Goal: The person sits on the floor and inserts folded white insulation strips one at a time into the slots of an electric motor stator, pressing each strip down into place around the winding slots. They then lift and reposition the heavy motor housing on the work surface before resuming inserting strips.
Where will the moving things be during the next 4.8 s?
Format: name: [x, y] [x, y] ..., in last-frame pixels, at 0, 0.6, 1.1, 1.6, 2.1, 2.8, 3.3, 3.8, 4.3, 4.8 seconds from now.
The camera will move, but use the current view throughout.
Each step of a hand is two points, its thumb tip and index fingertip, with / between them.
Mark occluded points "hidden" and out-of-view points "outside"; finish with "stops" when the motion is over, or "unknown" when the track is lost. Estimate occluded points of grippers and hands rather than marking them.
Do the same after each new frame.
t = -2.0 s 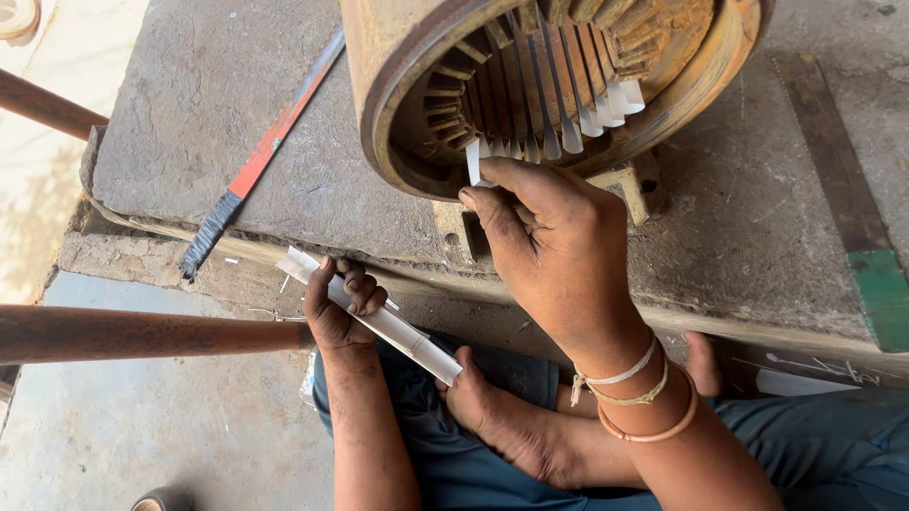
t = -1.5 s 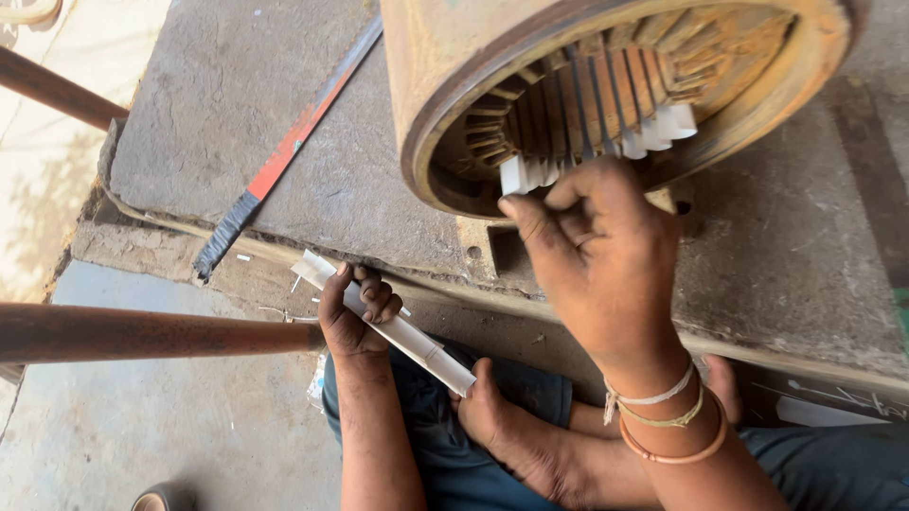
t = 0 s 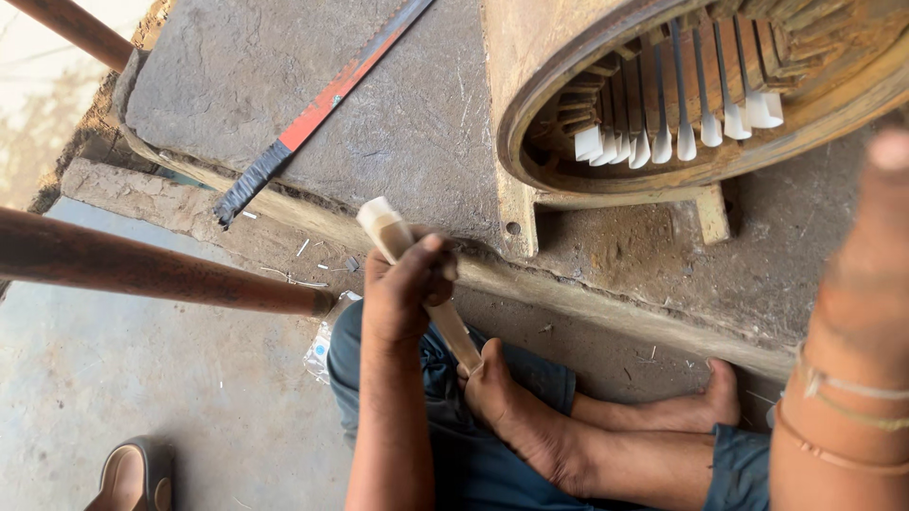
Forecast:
rusty motor stator housing: [689, 85] [684, 85] [677, 80] [706, 31] outside stops
bundle of white insulation strips: [422, 287] [530, 123] [535, 114] [533, 134] [600, 380] [714, 386] [729, 382] [806, 443] [768, 423] [750, 450]
left hand: [434, 239]/[440, 239] [531, 140]/[466, 24] [539, 135]/[487, 14] [544, 155]/[489, 33] [621, 318]/[628, 304] [704, 328]/[704, 306] [729, 351]/[741, 331] [774, 437]/[793, 441] [749, 438]/[785, 411] [696, 454]/[740, 458]
right hand: [827, 176]/[817, 187] [860, 60]/[850, 46] [838, 45]/[821, 47] [858, 87]/[881, 69] [711, 457]/[679, 362] [789, 492]/[817, 452] [754, 458]/[801, 441] [816, 447]/outside [752, 433]/[824, 372] [808, 489]/[786, 442]

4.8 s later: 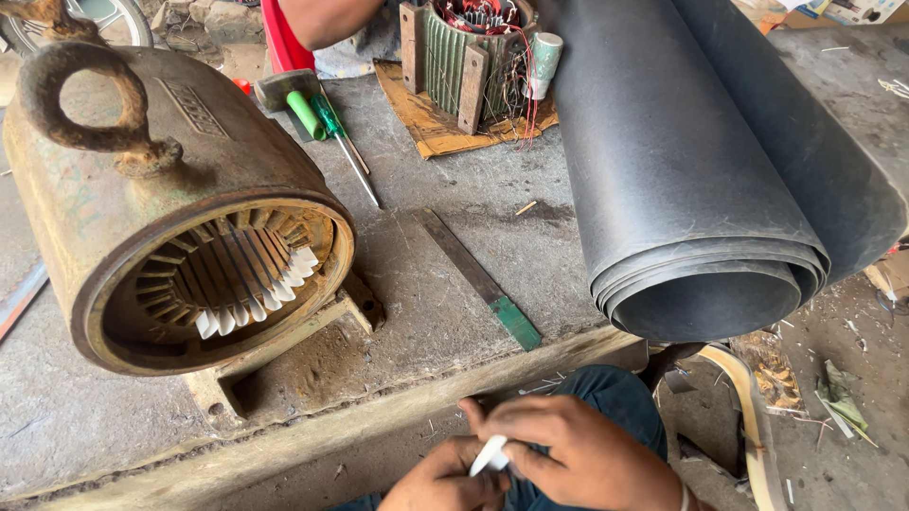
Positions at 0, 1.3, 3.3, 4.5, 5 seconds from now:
rusty motor stator housing: [182, 213] [182, 213] [182, 213] [287, 216] [282, 212]
bundle of white insulation strips: [490, 456] [466, 427] [495, 252] stops
left hand: [486, 487]/[511, 465] [415, 440]/[417, 379] outside [391, 298]/[260, 255] [267, 245]/[118, 201]
right hand: [504, 456]/[478, 435] [533, 433]/[519, 417] [180, 273]/[188, 181] [400, 96]/[367, 112] [296, 86]/[254, 86]

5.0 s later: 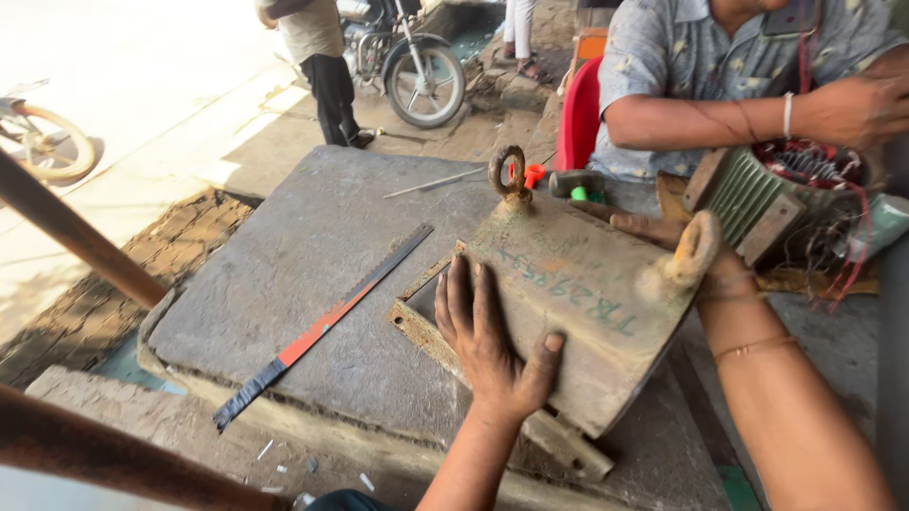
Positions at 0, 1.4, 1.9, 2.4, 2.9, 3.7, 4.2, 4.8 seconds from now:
rusty motor stator housing: [568, 305] [538, 279] [538, 283] [526, 276] [464, 329] [410, 367] [391, 380] [420, 384]
left hand: [559, 335]/[481, 269] [726, 278]/[650, 277] [720, 287]/[677, 301] [543, 368]/[487, 362] [290, 377]/[316, 405] [146, 432]/[196, 451] [142, 489]/[175, 495] [198, 505]/[221, 503]
right hand: [617, 211]/[578, 196] outside [651, 371]/[660, 338] [545, 380]/[565, 300] [593, 364]/[630, 158] [496, 271]/[507, 218] [461, 272]/[457, 236] [473, 251]/[489, 186]

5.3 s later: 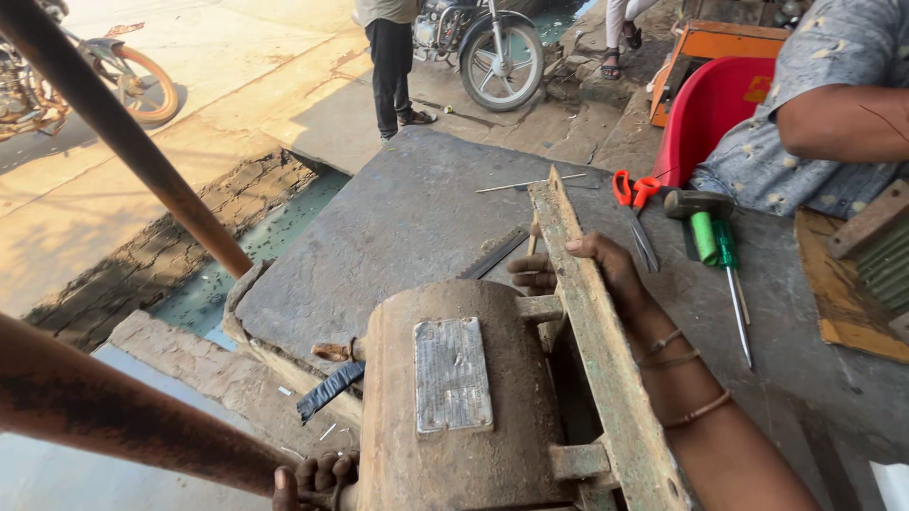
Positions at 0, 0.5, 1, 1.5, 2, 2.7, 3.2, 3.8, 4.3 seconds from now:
rusty motor stator housing: [466, 397] [461, 391] [482, 386] [596, 398] [610, 406] [607, 391] [608, 311] [609, 379] [605, 407]
bundle of white insulation strips: [892, 488] [892, 488] [892, 488] [892, 488] [892, 488] [892, 488] [892, 488] [892, 488] outside
left hand: [263, 464]/[300, 436] [301, 445]/[325, 435] [345, 427]/[360, 432] [430, 397]/[423, 401] [457, 465]/[444, 414] [506, 500]/[490, 434] [525, 367]/[501, 329] [494, 387]/[491, 342] [491, 376]/[496, 351]
right hand: [574, 244]/[532, 242] [591, 258]/[543, 278] [640, 323]/[588, 329] [831, 290]/[740, 281] [751, 97]/[697, 117] [724, 111]/[695, 119] [723, 234]/[702, 231] outside outside

